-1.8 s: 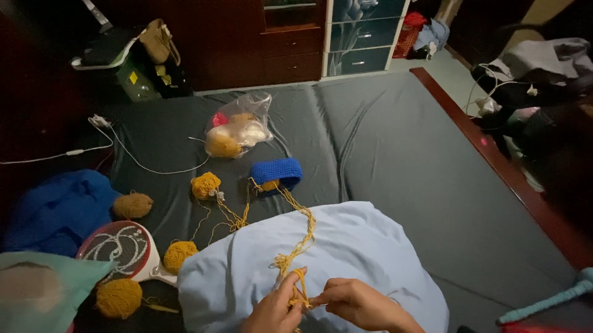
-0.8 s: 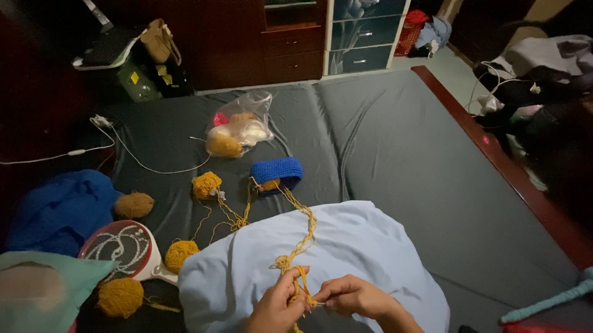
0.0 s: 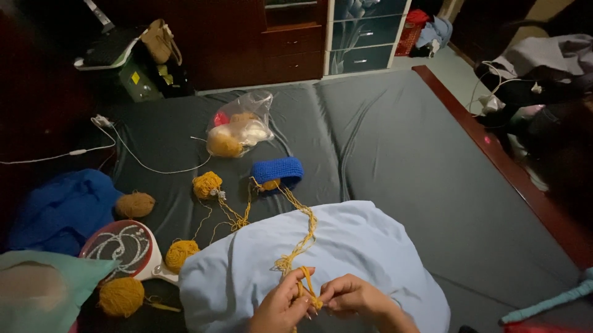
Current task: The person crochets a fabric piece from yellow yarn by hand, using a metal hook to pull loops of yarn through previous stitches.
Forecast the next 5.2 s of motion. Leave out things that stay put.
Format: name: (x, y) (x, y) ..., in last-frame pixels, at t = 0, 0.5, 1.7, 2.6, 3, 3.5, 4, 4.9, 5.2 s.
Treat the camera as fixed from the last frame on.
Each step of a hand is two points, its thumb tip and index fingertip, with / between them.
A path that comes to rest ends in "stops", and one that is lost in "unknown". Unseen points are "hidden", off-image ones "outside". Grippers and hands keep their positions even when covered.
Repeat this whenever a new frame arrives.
metal crochet hook: (324, 304) (324, 304) (326, 302) (325, 292) (321, 290) (317, 287) (321, 288) (314, 288) (321, 291)
yellow yarn crochet piece: (309, 297) (308, 297) (313, 294) (309, 281) (308, 277) (305, 279) (304, 279) (301, 282) (305, 284)
left hand: (305, 301)/(312, 272) (302, 306)/(312, 275) (305, 306)/(316, 274) (303, 296)/(308, 267) (307, 300)/(307, 287) (309, 295)/(304, 285) (309, 293)/(302, 258) (299, 286)/(307, 263) (299, 284)/(307, 264)
right hand: (332, 305)/(320, 305) (335, 305)/(323, 304) (337, 300)/(329, 300) (331, 300)/(321, 277) (324, 298)/(313, 287) (321, 297)/(312, 282) (324, 295)/(314, 282) (319, 302)/(307, 289) (331, 303)/(313, 287)

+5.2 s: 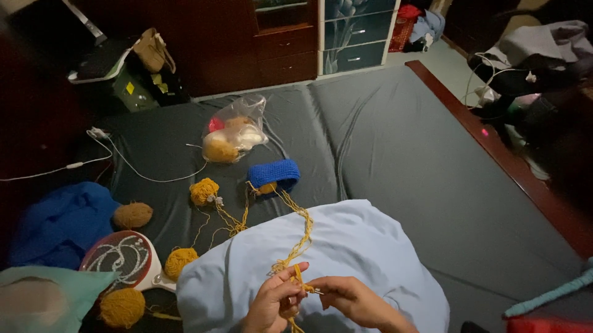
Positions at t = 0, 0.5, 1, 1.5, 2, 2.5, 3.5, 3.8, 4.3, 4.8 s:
right hand: (329, 304)/(310, 289) (327, 299)/(311, 290) (326, 294)/(310, 271) (330, 292)/(314, 280) (325, 305)/(307, 286) (323, 290)/(310, 283) (320, 289)/(324, 275) (322, 294)/(323, 291) (326, 294)/(330, 294) (335, 304)/(334, 301)

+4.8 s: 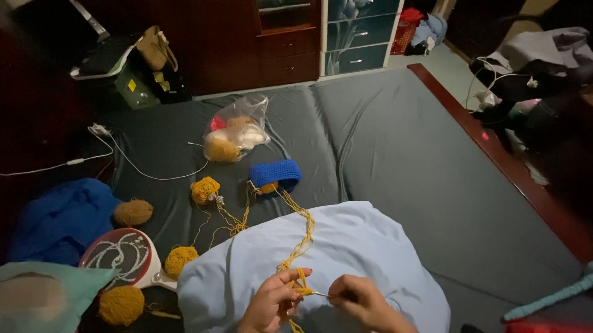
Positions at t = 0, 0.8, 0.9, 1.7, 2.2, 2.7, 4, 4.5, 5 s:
left hand: (296, 294)/(308, 272) (302, 300)/(313, 273) (304, 301)/(314, 273) (301, 301)/(310, 276) (299, 303)/(311, 280) (300, 301)/(312, 281) (298, 302)/(314, 282) (300, 302)/(314, 285) (301, 299)/(312, 280)
right hand: (336, 304)/(335, 301) (331, 293)/(320, 287) (332, 293)/(320, 287) (331, 299)/(317, 292) (327, 302)/(320, 302) (327, 301)/(317, 298) (326, 307)/(315, 302) (324, 305)/(315, 302) (322, 303)/(316, 302)

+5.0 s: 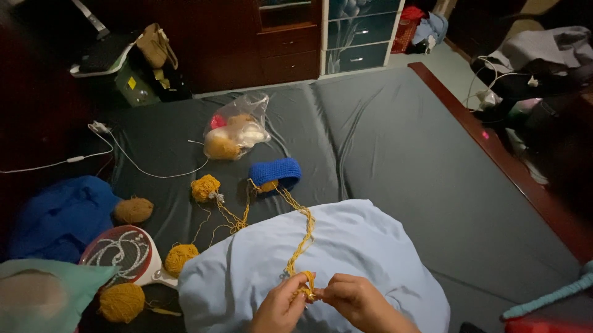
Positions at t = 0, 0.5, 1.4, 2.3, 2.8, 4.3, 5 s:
metal crochet hook: (315, 296) (315, 295) (317, 291) (321, 283) (324, 279) (321, 291) (322, 288)
yellow yarn crochet piece: (309, 292) (309, 292) (311, 286) (309, 279) (308, 283) (300, 289) (308, 287)
left hand: (300, 298)/(311, 280) (300, 294)/(310, 281) (302, 294)/(311, 284) (312, 290)/(315, 273) (305, 294)/(312, 272) (301, 297)/(312, 276) (298, 296)/(311, 277)
right hand: (322, 303)/(316, 302) (321, 303)/(323, 303) (324, 297)/(326, 299) (320, 290)/(316, 283) (325, 281)/(323, 276) (328, 300)/(315, 289) (333, 296)/(319, 281)

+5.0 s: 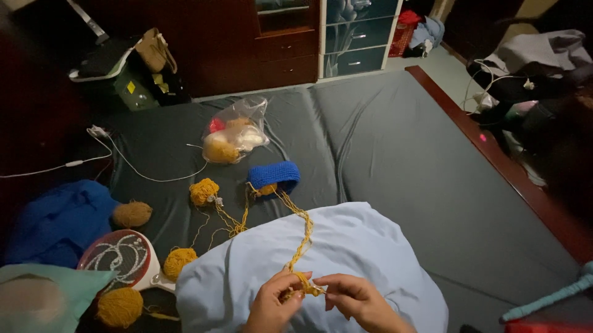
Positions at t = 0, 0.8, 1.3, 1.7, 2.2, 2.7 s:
left hand: (297, 299)/(310, 280) (299, 299)/(312, 281) (311, 302)/(315, 279) (305, 304)/(318, 282) (306, 306)/(320, 283) (313, 299)/(312, 267)

